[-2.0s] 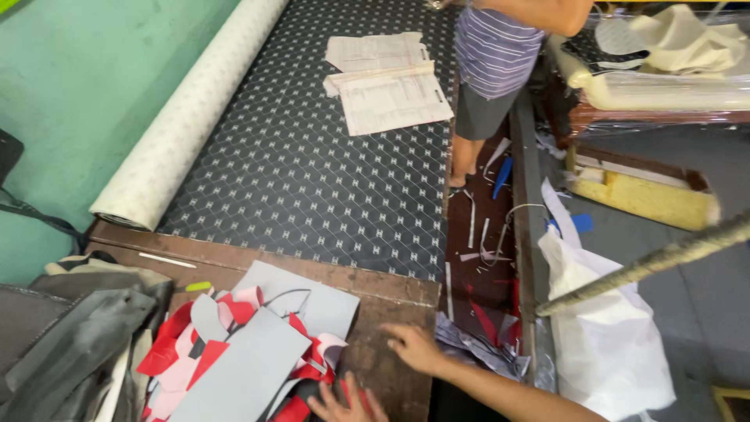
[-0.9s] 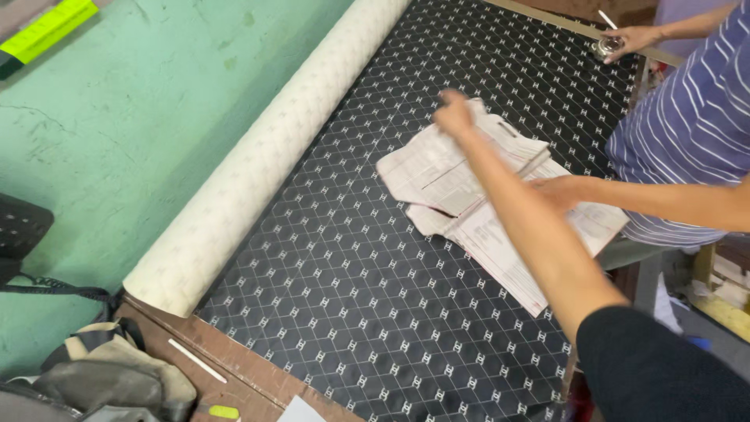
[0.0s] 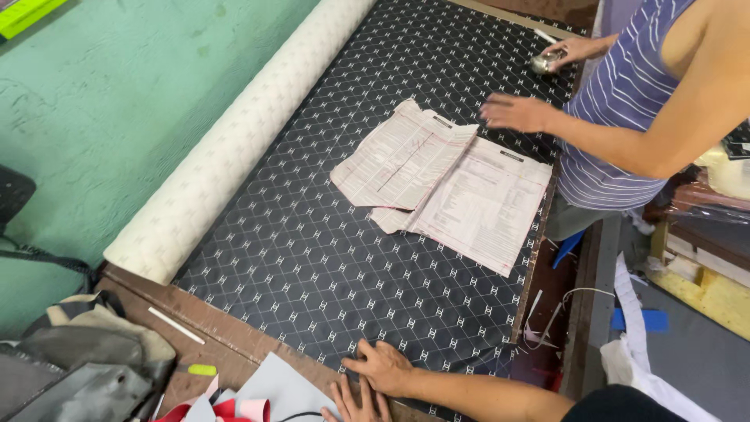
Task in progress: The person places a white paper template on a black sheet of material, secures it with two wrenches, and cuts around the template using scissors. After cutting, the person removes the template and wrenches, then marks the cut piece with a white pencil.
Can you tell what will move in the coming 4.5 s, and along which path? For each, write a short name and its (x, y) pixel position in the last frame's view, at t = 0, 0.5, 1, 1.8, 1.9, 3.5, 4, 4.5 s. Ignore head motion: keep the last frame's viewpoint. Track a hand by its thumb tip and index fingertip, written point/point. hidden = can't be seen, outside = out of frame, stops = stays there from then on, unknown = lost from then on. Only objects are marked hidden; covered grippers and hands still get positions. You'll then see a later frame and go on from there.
left hand: (376, 390)/(359, 374) (364, 404)/(354, 388) outside outside outside outside unknown
right hand: (361, 374)/(344, 364) outside/(380, 406) outside outside outside outside outside outside

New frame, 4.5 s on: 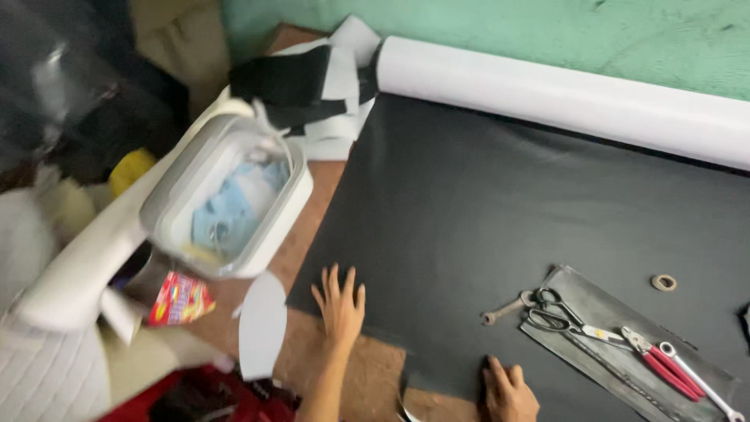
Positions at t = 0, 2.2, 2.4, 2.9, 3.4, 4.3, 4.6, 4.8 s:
silver combination wrench: (700, 382) (700, 382) (700, 382) (700, 382) (700, 382) (689, 369) (726, 354) (721, 357)
right hand: (487, 370)/(491, 355) outside outside outside outside (719, 386)/(728, 383) (734, 384)/(748, 366) (653, 394)/(673, 376)

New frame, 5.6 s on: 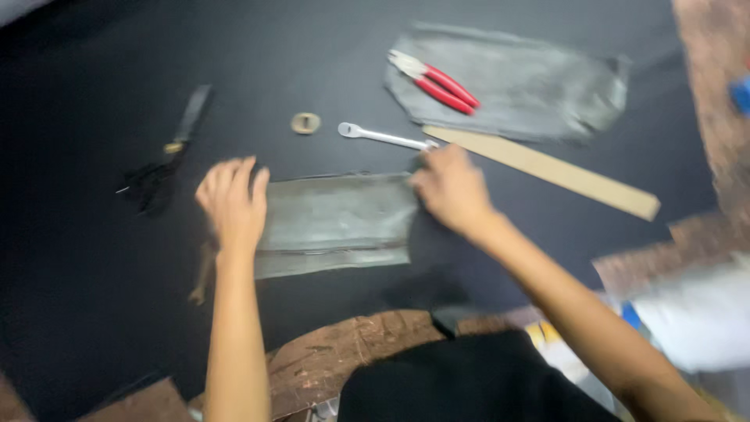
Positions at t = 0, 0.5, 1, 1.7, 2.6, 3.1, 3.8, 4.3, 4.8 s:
long tan ruler strip: (543, 169) (543, 169) (519, 153) (517, 171) (719, 80) (693, 84) (621, 142) stops
long narrow gray leather panel: (330, 225) (374, 248) (509, 206) (503, 202) (509, 201) (509, 201) (594, 186) (563, 170) (546, 161)
left hand: (255, 173)/(245, 159) (300, 230)/(293, 227) (440, 251)/(435, 223) (445, 269)/(440, 237) (446, 338)/(426, 324) (479, 251)/(437, 241) (531, 262)/(510, 238) (468, 283)/(431, 273) (406, 367)/(395, 350)
right hand: (416, 175)/(426, 145) (439, 215)/(444, 205) (595, 200)/(623, 168) (571, 220)/(607, 210) (698, 102)/(710, 109) (668, 69)/(677, 49) (678, 174)/(677, 150) (649, 148)/(644, 135) (632, 151)/(627, 139)

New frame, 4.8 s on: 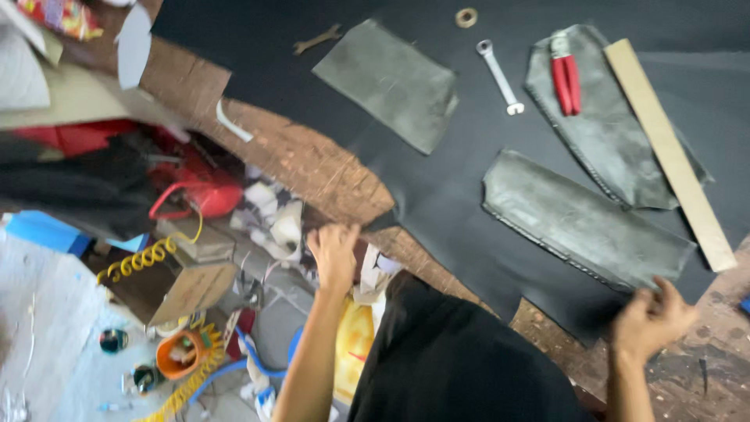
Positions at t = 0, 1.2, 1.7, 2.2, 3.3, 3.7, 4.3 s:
white leaf-shaped paper template: (134, 47) hidden hidden hidden (552, 285) (603, 310) (667, 326)
long narrow gray leather panel: (584, 223) (574, 227) (574, 227) (574, 227) (574, 227) (595, 204) (614, 208)
right hand: (645, 292)/(652, 281) (490, 306)/(511, 288) (500, 352)/(519, 346) (526, 340)/(540, 334) (559, 303)/(576, 292) (627, 324)/(640, 324) (643, 337)/(657, 338)

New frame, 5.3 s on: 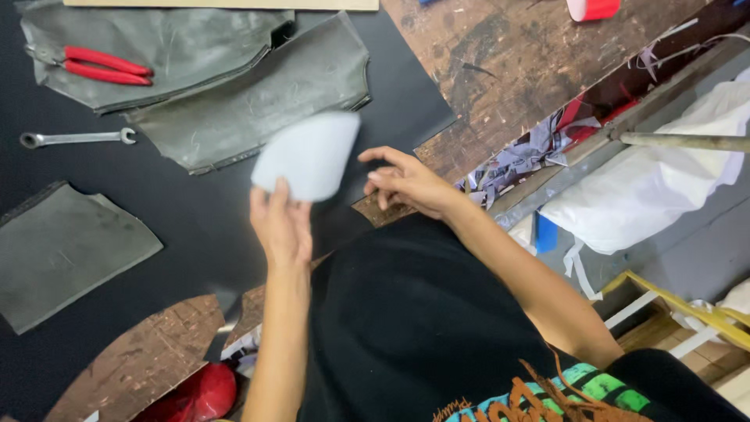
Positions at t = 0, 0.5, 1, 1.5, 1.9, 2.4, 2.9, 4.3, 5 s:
white leaf-shaped paper template: (307, 156) (303, 203) (300, 181) (315, 177) (376, 128) stops
silver combination wrench: (77, 138) (77, 138) (77, 138) (77, 138) (77, 138) (77, 138) (77, 138) (77, 138) (113, 148)
long narrow gray leather panel: (258, 103) (258, 103) (258, 103) (258, 103) (258, 103) (258, 103) (258, 103) (229, 85) (231, 95)
left hand: (282, 181)/(274, 170) (286, 220)/(257, 209) (272, 211)/(255, 205) (278, 214)/(266, 209) (334, 167)/(322, 151) (326, 169)/(321, 153) (328, 169)/(319, 149) (267, 119)/(232, 95) (107, 161)/(95, 152)
right hand: (376, 180)/(366, 160) (346, 169)/(339, 154) (347, 164)/(339, 120) (356, 147)/(360, 135) (430, 96)/(436, 93) (450, 109)/(446, 86) (447, 116)/(440, 88) (316, 60)/(304, 23) (496, 105)/(500, 83)

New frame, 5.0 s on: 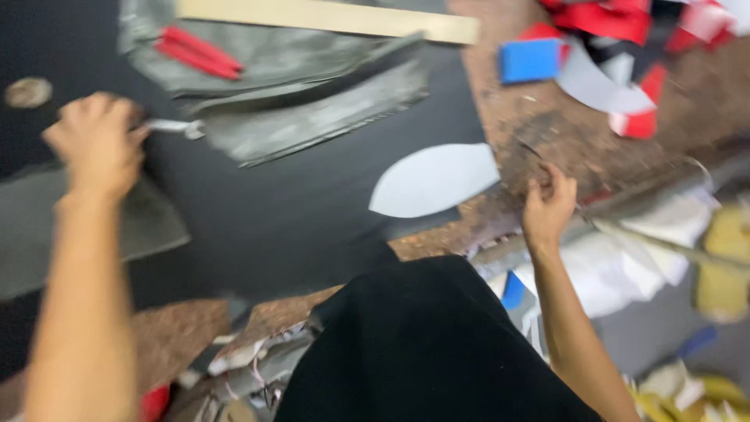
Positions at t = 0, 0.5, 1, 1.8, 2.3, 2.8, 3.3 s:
white leaf-shaped paper template: (434, 179) (434, 179) (434, 179) (429, 172) (428, 171) (427, 170) (415, 172)
silver combination wrench: (162, 125) (78, 164) (450, 169) (438, 180) stops
left hand: (145, 134)/(135, 122) (90, 196)/(86, 186) (435, 184)/(434, 171) (384, 170)/(381, 165) (383, 164)/(382, 166) (382, 165)/(378, 164) (354, 192)/(342, 183)
right hand: (533, 183)/(542, 166) (538, 254)/(542, 240) (511, 156)/(508, 138) (470, 141)/(474, 136) (470, 140)/(474, 136) (475, 142)/(480, 134) (472, 150)/(478, 140)

